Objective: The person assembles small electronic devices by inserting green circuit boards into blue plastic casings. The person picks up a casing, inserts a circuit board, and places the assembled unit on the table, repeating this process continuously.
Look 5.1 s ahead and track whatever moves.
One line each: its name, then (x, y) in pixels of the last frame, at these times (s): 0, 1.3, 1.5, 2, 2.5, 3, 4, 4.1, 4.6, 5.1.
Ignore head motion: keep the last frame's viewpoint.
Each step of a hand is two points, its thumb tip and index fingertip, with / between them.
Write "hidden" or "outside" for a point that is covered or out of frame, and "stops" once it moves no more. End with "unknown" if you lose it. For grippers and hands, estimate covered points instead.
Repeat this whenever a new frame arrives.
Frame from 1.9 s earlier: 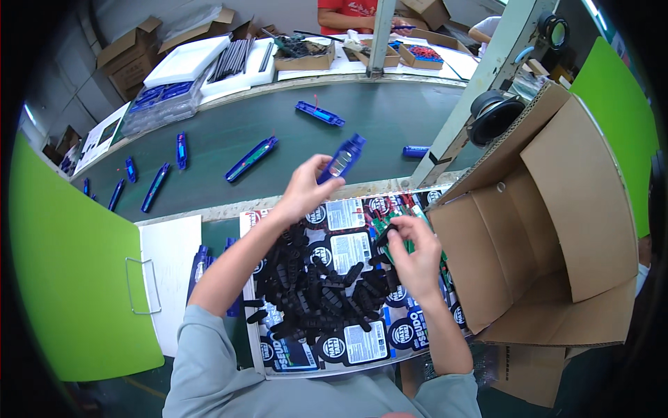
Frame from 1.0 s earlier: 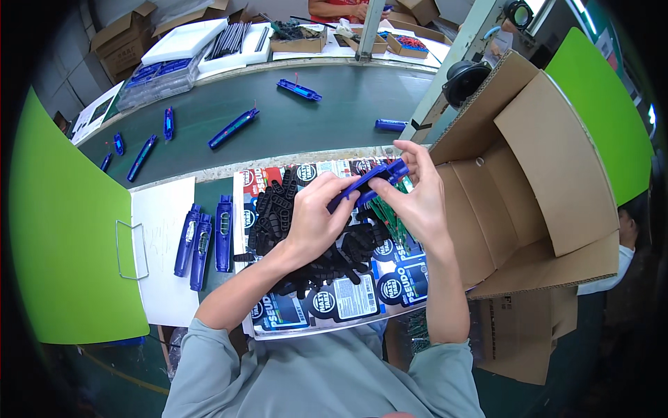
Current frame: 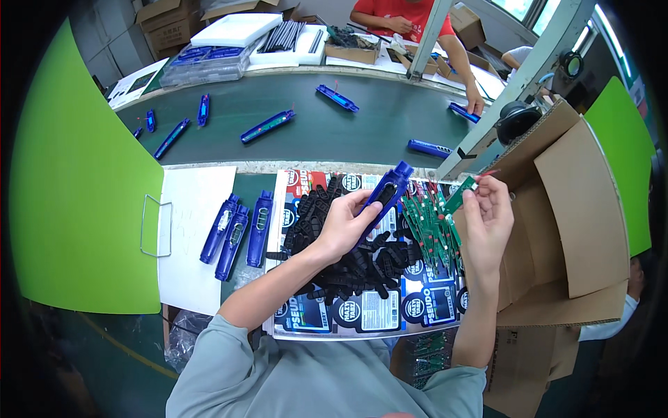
blue plastic casing: (383, 199) (401, 218) (412, 217) (414, 208) (341, 127) (326, 121) (312, 126) stops
blue plastic casing: (431, 149) (431, 149) (431, 149) (431, 149) (431, 149) (431, 149) (393, 191) (394, 194) (408, 198) (413, 208)
green circuit board with wires: (459, 196) (403, 220) (413, 213) (414, 204) (341, 126) (327, 122) (313, 125) stops
black rubber button strip: hidden hidden hidden hidden hidden (374, 246) (405, 229) (408, 224) (405, 207) (411, 212)
left hand: (380, 205)/(383, 195) (389, 207)/(402, 198) (393, 213)/(404, 202) (395, 217)/(403, 202) (330, 132)/(333, 126) (316, 126)/(318, 113) (383, 203)/(388, 190) (383, 207)/(387, 194) (395, 220)/(399, 207) (401, 220)/(400, 214)
right hand: (467, 191)/(476, 175) (415, 209)/(423, 191) (412, 208)/(435, 189) (407, 203)/(431, 184) (400, 236)/(400, 226) (384, 249)/(378, 247) (412, 224)/(408, 216) (418, 218)/(418, 210) (414, 205)/(419, 199) (423, 205)/(450, 190)

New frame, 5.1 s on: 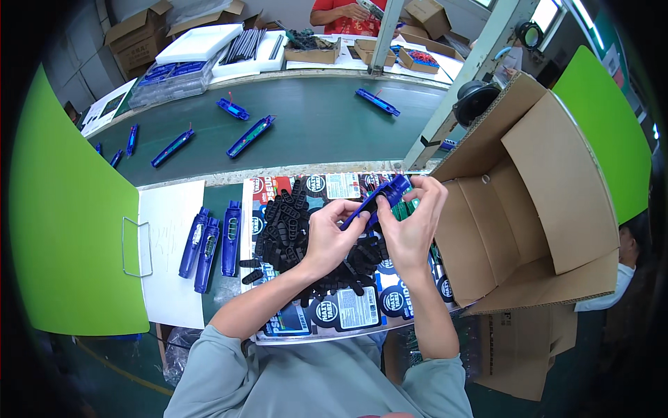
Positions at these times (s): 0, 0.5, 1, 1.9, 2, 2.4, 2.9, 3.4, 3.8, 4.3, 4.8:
blue plastic casing: (377, 201) (347, 195) (344, 198) (342, 206) (340, 207) (340, 208) (348, 213) (358, 204) (313, 142) (284, 131) (249, 138)
green circuit board with wires: hidden hidden (407, 210) (342, 224) (340, 225) (340, 223) (343, 215) (358, 201) (314, 141) (284, 132) (253, 137)
black rubber button strip: (374, 205) (345, 191) (346, 196) (355, 201) (354, 201) (355, 200) hidden hidden hidden hidden hidden
left hand: (366, 215)/(365, 209) (342, 202)/(343, 199) (343, 208)/(346, 201) (336, 208)/(350, 198) (336, 208)/(350, 198) (336, 208)/(350, 197) (344, 208)/(358, 199) (353, 217)/(360, 202) (305, 155)/(307, 143) (273, 140)/(271, 129) (362, 139)/(369, 127)
right hand: (385, 197)/(410, 178) (413, 203)/(414, 201) (406, 210)/(410, 204) (373, 214)/(382, 196) (370, 216)/(378, 197) (372, 212)/(375, 195) (368, 208)/(376, 187) (365, 199)/(390, 176) (387, 214)/(393, 203) (361, 222)/(359, 220) (367, 226)/(362, 219)

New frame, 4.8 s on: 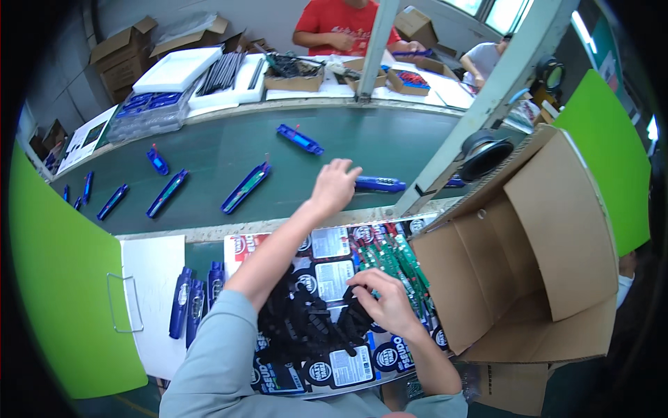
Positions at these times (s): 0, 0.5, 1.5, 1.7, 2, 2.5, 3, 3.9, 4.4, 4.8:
blue plastic casing: (376, 184) (351, 214) (353, 300) (345, 291) (322, 294) (314, 294) (326, 310) (325, 322) (326, 326) (335, 331)
green circuit board with wires: hidden hidden hidden hidden hidden (362, 272) (367, 306) (336, 335) stops
black rubber button strip: (351, 292) (386, 251) (356, 276) (348, 260) (327, 258) (325, 258) (342, 268) (346, 273) (346, 275) hidden
left hand: (351, 183)/(358, 169) (339, 223)/(347, 211) (344, 280)/(341, 274) (339, 274)/(336, 271) (323, 271)/(326, 259) (320, 270)/(324, 264) (338, 278)/(344, 273) (326, 280)/(343, 260) (327, 282)/(346, 262) (335, 278)/(353, 261)
right hand: (357, 290)/(353, 283) (394, 252)/(399, 244) (362, 267)/(371, 255) (377, 262)/(379, 256) (384, 259)/(384, 256) (366, 254)/(370, 241) (373, 263)/(379, 248) (362, 298)/(372, 275) (357, 294)/(361, 277) (358, 283)/(365, 266)

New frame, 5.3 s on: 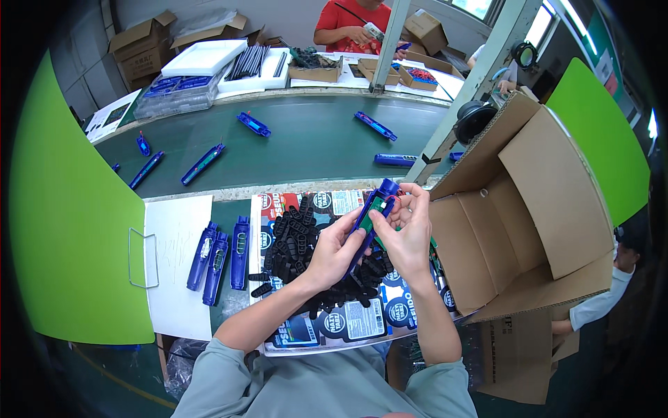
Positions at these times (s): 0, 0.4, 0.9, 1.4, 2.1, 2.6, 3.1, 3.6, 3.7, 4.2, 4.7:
blue plastic casing: (373, 217) (313, 168) (294, 140) (271, 154) stops
blue plastic casing: (240, 252) (240, 252) (240, 252) (240, 252) (264, 223) (347, 223) (363, 227) (344, 224) (345, 224) (350, 225) (344, 223)
green circuit board with wires: (373, 213) (314, 164) (295, 139) (272, 154) stops
green circuit board with wires: hidden hidden hidden hidden hidden hidden hidden hidden (419, 214) (421, 204) (369, 232)
black rubber button strip: hidden hidden hidden (329, 253) (373, 234) (349, 225) (359, 231) (341, 226) (343, 225) (351, 225) (349, 222)
left hand: (364, 232)/(367, 208) (312, 176)/(313, 160) (287, 150)/(287, 143) (249, 198)/(246, 192) (267, 215)/(270, 213) (341, 241)/(344, 219) (344, 237)/(347, 225) (337, 231)/(341, 226) (338, 231)/(342, 228) (345, 232)/(350, 226) (345, 229)/(351, 222)
right hand: (373, 212)/(397, 187) (381, 224)/(388, 212) (330, 250)/(328, 240) (336, 255)/(330, 245) (376, 231)/(377, 218) (360, 220)/(365, 215) (361, 225)/(375, 209) (421, 211)/(420, 207) (417, 211)/(418, 207) (423, 209)/(428, 204) (404, 225)/(396, 210)

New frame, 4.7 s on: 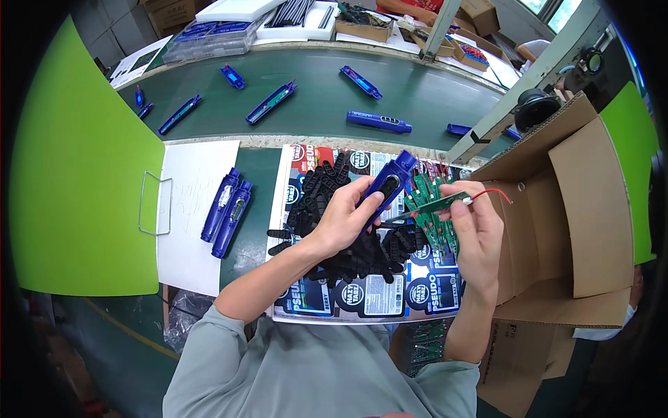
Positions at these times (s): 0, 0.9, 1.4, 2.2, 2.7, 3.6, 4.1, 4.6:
blue plastic casing: (386, 188) (391, 190) (400, 196) (286, 93) (287, 96) (262, 104) stops
blue plastic casing: (379, 122) (379, 122) (379, 122) (379, 122) (379, 122) (389, 175) (411, 177) (384, 173)
green circuit board with wires: (433, 206) (389, 207) (404, 188) (286, 93) (288, 95) (267, 100) stops
black rubber button strip: hidden hidden hidden hidden (360, 200) (402, 169) (404, 182) (380, 171)
left hand: (383, 195)/(389, 188) (381, 187)/(399, 179) (391, 204)/(404, 183) (278, 100)/(279, 90) (282, 104)/(284, 89) (379, 168)/(390, 169) (395, 188)/(395, 179) (374, 182)/(377, 175)
right hand: (452, 203)/(446, 185) (400, 204)/(406, 185) (400, 192)/(431, 163) (371, 202)/(372, 199) (364, 204)/(365, 198) (415, 167)/(420, 161) (416, 179)/(445, 165) (459, 192)/(460, 190)

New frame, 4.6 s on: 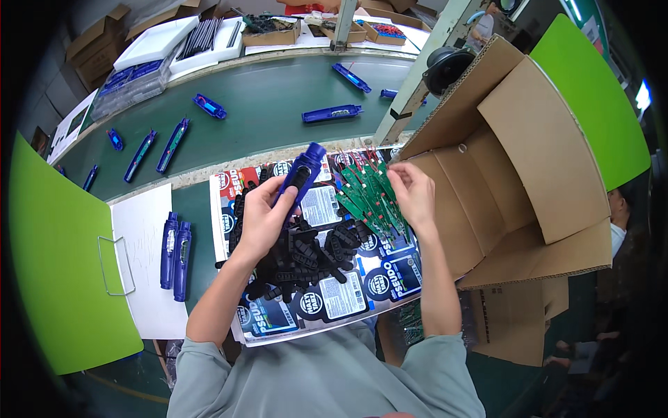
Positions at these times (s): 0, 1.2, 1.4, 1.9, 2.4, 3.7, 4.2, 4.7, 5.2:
blue plastic casing: (297, 181) (355, 195) (350, 188) (346, 223) (340, 210) (241, 118) (206, 122) (180, 132) (180, 132)
blue plastic casing: (331, 113) (331, 113) (331, 113) (331, 113) (331, 113) (331, 113) (331, 113) (270, 114) (267, 101)
green circuit board with wires: hidden (462, 189) (492, 219) (393, 227) (344, 216) (242, 117) (207, 122) (180, 132) (180, 132)
black rubber button strip: (300, 178) hidden hidden (350, 192) (352, 188) hidden hidden hidden hidden
left hand: (296, 190)/(299, 182) (314, 177)/(317, 176) (313, 172)/(317, 167) (335, 197)/(350, 195) (336, 192)/(352, 186) (241, 132)/(245, 120) (196, 133)/(198, 125) (260, 131)/(258, 117) (251, 126)/(245, 116)
right hand: (390, 173)/(391, 170) (399, 164)/(401, 155) (409, 173)/(413, 164) (414, 204)/(421, 186) (364, 199)/(368, 182) (339, 200)/(344, 187) (282, 195)/(276, 185) (289, 205)/(285, 198) (341, 174)/(344, 161)

